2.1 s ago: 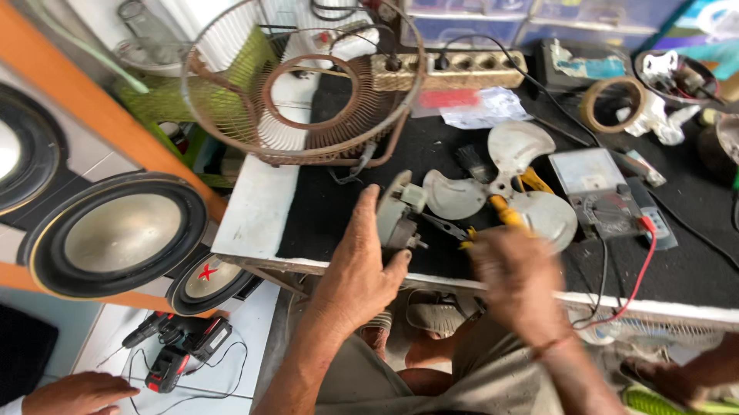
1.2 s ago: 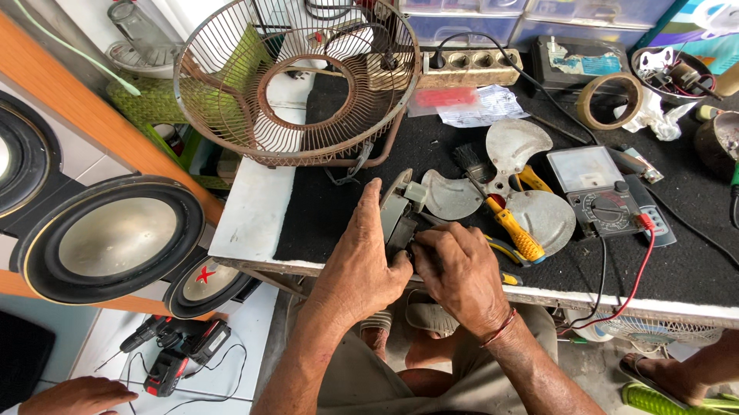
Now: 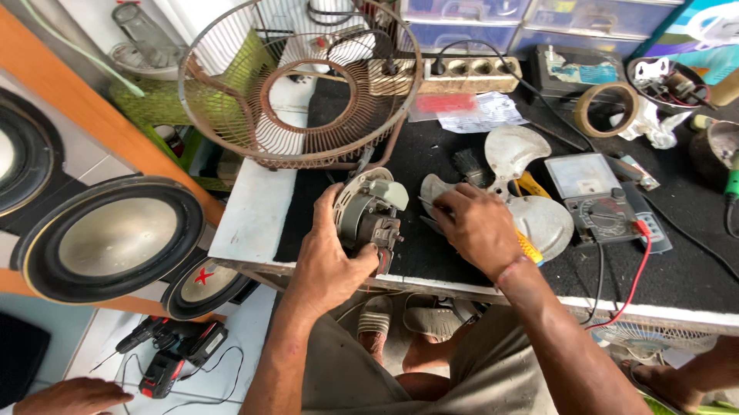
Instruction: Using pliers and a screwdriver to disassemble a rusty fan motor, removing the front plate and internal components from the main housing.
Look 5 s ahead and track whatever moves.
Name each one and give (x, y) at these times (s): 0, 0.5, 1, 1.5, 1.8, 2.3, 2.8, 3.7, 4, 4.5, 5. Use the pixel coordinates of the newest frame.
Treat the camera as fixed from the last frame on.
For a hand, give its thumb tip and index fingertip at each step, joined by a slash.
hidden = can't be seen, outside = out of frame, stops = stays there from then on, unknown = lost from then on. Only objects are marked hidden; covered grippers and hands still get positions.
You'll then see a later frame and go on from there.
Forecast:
round grey fan motor: (369, 216) (357, 216) (361, 223) (370, 236) (379, 243) (380, 240) stops
yellow and black long-nose pliers: (475, 247) (461, 240) (468, 248) (456, 311) (455, 306) (443, 257) (436, 253) (437, 259) (439, 253) (437, 248) (427, 253)
left hand: (372, 251)/(340, 181) (357, 232)/(317, 190) (355, 219)/(336, 190) (362, 229)/(345, 195) (368, 223)/(363, 203) (408, 260)/(369, 211) (401, 251)/(369, 214) stops
right hand: (432, 211)/(436, 205) (464, 265)/(471, 233) (470, 270)/(482, 232) (452, 338)/(437, 310) (454, 321)/(458, 271) (469, 280)/(457, 232) (462, 274)/(449, 231) (470, 270)/(450, 228) (469, 268)/(457, 223) (466, 264)/(454, 221) (457, 280)/(435, 234)

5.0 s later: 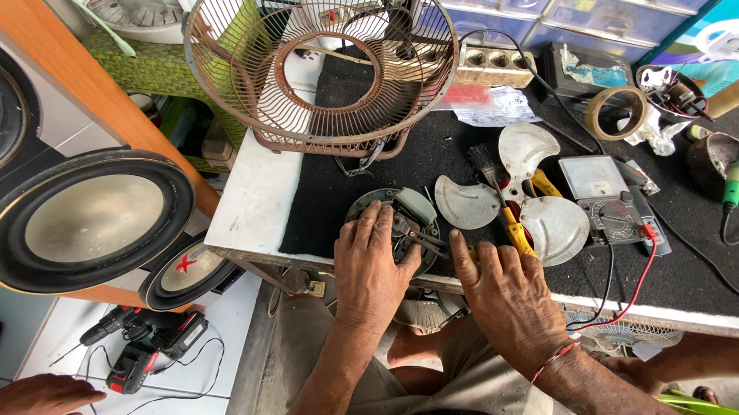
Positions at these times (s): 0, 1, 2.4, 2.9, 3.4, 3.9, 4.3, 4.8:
yellow and black long-nose pliers: (448, 250) (521, 271) (522, 153) (523, 149) stops
left hand: (416, 245)/(388, 207) (409, 249)/(387, 215) (404, 261)/(378, 192) (401, 255)/(376, 200) (392, 250)/(368, 198) (413, 245)/(372, 187) (407, 261)/(381, 185) (414, 249)/(375, 182)
right hand: (475, 279)/(456, 231) (540, 304)/(529, 253) (518, 171)/(526, 140) (519, 176)/(530, 143) (521, 173)/(531, 139) stops

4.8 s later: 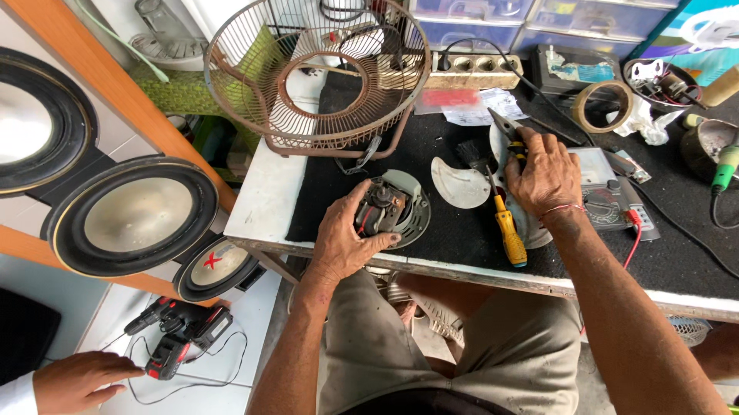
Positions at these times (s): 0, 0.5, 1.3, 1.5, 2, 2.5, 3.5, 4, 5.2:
round grey fan motor: (390, 209) (370, 196) (370, 195) (371, 194) (393, 213) (393, 212) stops
yellow and black long-nose pliers: (514, 139) (513, 137) (513, 138) (514, 137) (513, 141) (514, 139) (561, 242) (551, 252) (529, 323)
yellow screwdriver handle: (510, 234) (510, 234) (510, 234) (510, 234) (510, 234) (510, 234) (510, 234) (527, 224) (493, 220)
thin metal screwdriver shaft: (492, 182) (492, 182) (492, 182) (492, 182) (492, 182) (492, 182) (492, 182) hidden (507, 252)
left hand: (403, 233)/(368, 177) (343, 211)/(353, 183) (341, 196)/(350, 181) (343, 195)/(351, 178) (399, 251)/(381, 184) (402, 248)/(392, 193) (491, 234)/(506, 225) (505, 204)/(509, 202) (487, 249)/(497, 248)
right hand: (511, 163)/(521, 131) (510, 162)/(522, 132) (510, 162)/(520, 133) (510, 162)/(520, 133) (510, 163)/(521, 133) (511, 162)/(522, 131) (551, 258)/(571, 224) (531, 256)/(549, 228) (519, 339)/(515, 306)

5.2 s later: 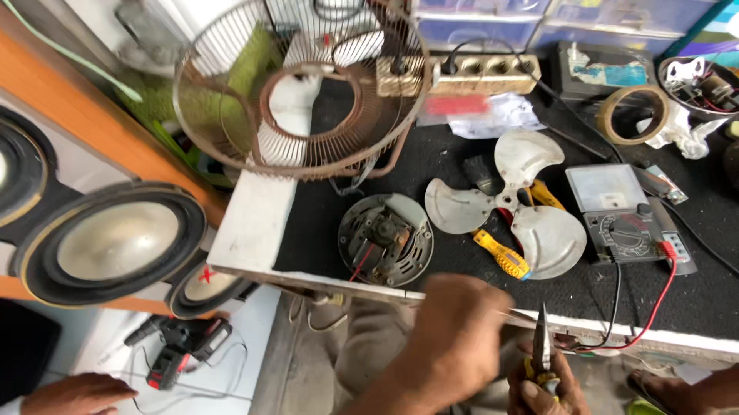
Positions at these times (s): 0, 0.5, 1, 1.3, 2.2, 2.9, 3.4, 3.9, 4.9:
yellow and black long-nose pliers: (540, 367) (573, 356) (557, 351) (553, 353) (552, 359) (535, 358) (531, 362) (528, 363) (515, 194)
thin metal screwdriver shaft: (515, 316) hidden hidden hidden hidden hidden (427, 203) (432, 202) (439, 201)
left hand: (491, 312)/(503, 308) (524, 288)/(521, 283) (480, 260)/(492, 250) (473, 257)/(484, 245) (445, 293)/(443, 281) (404, 227)/(406, 208) (425, 221)/(429, 193) (430, 218)/(436, 191) (424, 227)/(424, 210)
right hand: (529, 386)/(525, 344) (559, 359)/(546, 336) (542, 382)/(550, 330) (533, 385)/(546, 332) (542, 382)/(551, 338) (513, 393)/(535, 334) (509, 395)/(535, 344) (508, 399)/(533, 344) (506, 239)/(520, 176)

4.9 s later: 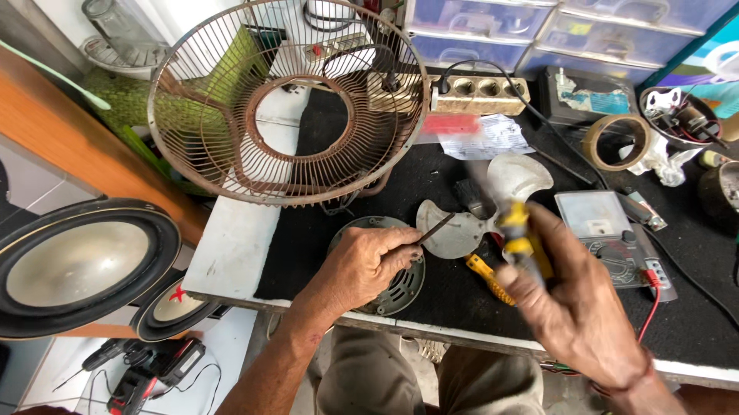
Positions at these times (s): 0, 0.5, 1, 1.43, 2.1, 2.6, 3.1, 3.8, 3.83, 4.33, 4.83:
yellow and black long-nose pliers: (514, 225) (565, 202) (579, 183) (561, 188) (520, 214) (537, 212) (489, 214) (557, 196) (573, 182) (548, 179) (587, 226)
thin metal screwdriver shaft: (435, 228) (437, 226) (436, 226) (430, 226) (428, 229) (413, 213) (413, 215) (426, 229) stops
left hand: (420, 254)/(419, 235) (420, 250)/(423, 235) (418, 251)/(419, 235) (418, 253)/(417, 244) (416, 255)/(409, 248) (404, 242)/(403, 241) (405, 243)/(405, 241) (415, 255)/(407, 252) (415, 255)/(408, 252) (417, 256)/(410, 253) (418, 255)/(414, 252)
right hand: (507, 273)/(517, 204) (553, 229)/(544, 207) (567, 201)/(562, 185) (540, 236)/(522, 235) (521, 239)/(507, 243) (537, 259)/(535, 204) (491, 263)/(492, 203) (550, 239)/(547, 184) (539, 250)/(529, 209) (518, 238)/(512, 188) (569, 269)/(567, 246)

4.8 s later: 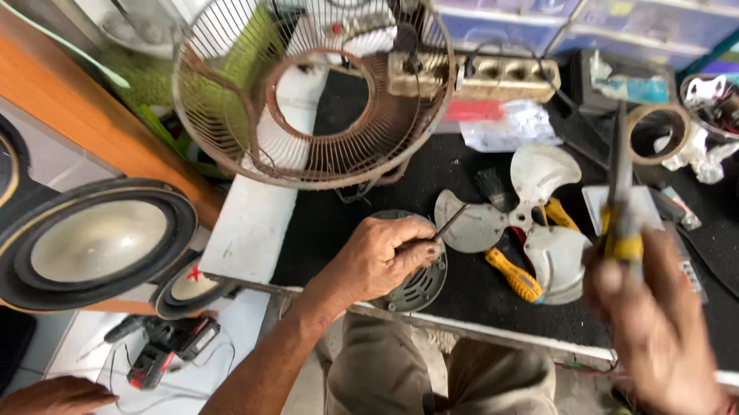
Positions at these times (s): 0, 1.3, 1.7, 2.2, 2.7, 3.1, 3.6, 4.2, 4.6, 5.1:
yellow and black long-nose pliers: (621, 225) (516, 308) (602, 399) (599, 382) (569, 341) (556, 343) (543, 347) (541, 369) (575, 380) (521, 330)
thin metal screwdriver shaft: (448, 222) (450, 268) (455, 276) (452, 258) (449, 241) (452, 250) (455, 257) (453, 281) (457, 277) (462, 273)
left hand: (437, 248)/(433, 245) (443, 280)/(443, 270) (444, 282)/(443, 273) (439, 279)/(436, 270) (438, 261)/(440, 256) (441, 265)/(441, 257) (441, 272)/(441, 261) (440, 281)/(444, 272) stops
right hand: (599, 270)/(597, 245) (496, 374)/(538, 306) (517, 386)/(557, 332) (522, 399)/(598, 346) (539, 391)/(577, 331) (532, 391)/(567, 334) (515, 394)/(562, 330) (510, 396)/(583, 335) (494, 382)/(543, 328) (525, 347)/(536, 329)

